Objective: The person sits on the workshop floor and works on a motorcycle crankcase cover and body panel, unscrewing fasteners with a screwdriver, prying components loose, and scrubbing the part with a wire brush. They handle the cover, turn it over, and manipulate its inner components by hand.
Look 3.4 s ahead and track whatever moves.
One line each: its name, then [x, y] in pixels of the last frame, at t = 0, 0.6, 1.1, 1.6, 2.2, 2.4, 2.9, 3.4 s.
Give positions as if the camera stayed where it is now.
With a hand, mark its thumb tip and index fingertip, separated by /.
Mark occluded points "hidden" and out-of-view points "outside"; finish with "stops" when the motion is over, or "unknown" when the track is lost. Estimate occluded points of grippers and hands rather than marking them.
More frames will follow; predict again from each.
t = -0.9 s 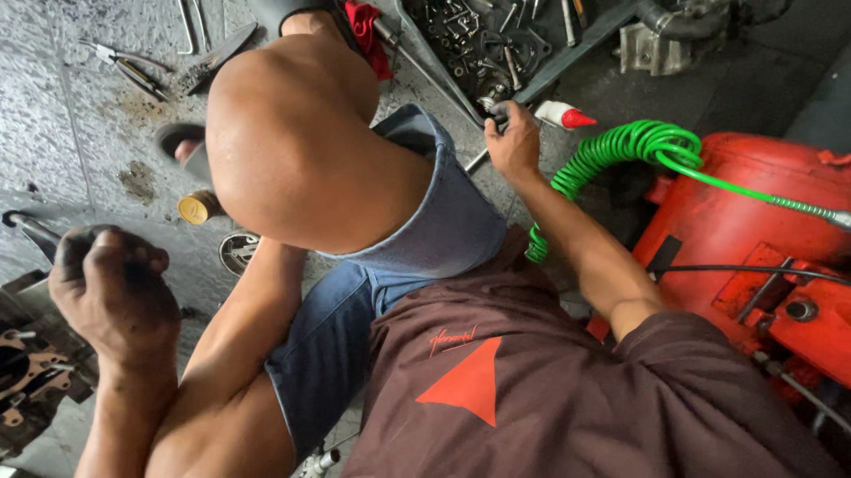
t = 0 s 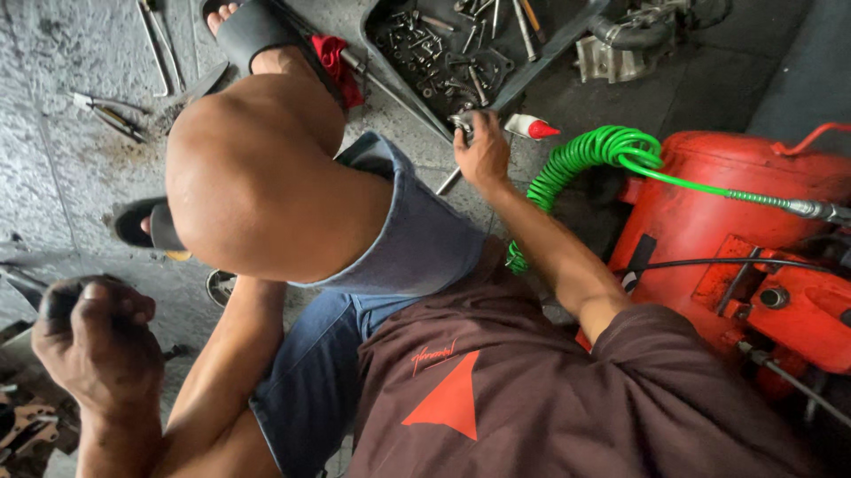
gray metal engine cover: hidden hidden hidden hidden outside [211, 78] [207, 92] [216, 76]
left hand: [94, 299]/[113, 320] [94, 292]/[110, 309] [108, 256]/[125, 275] [161, 177]/[169, 187] [183, 58]/[238, 55] [165, 78]/[240, 53] [172, 113]/[228, 65] [190, 96]/[258, 57]
right hand: [457, 132]/[467, 118] [436, 161]/[442, 154] outside unknown

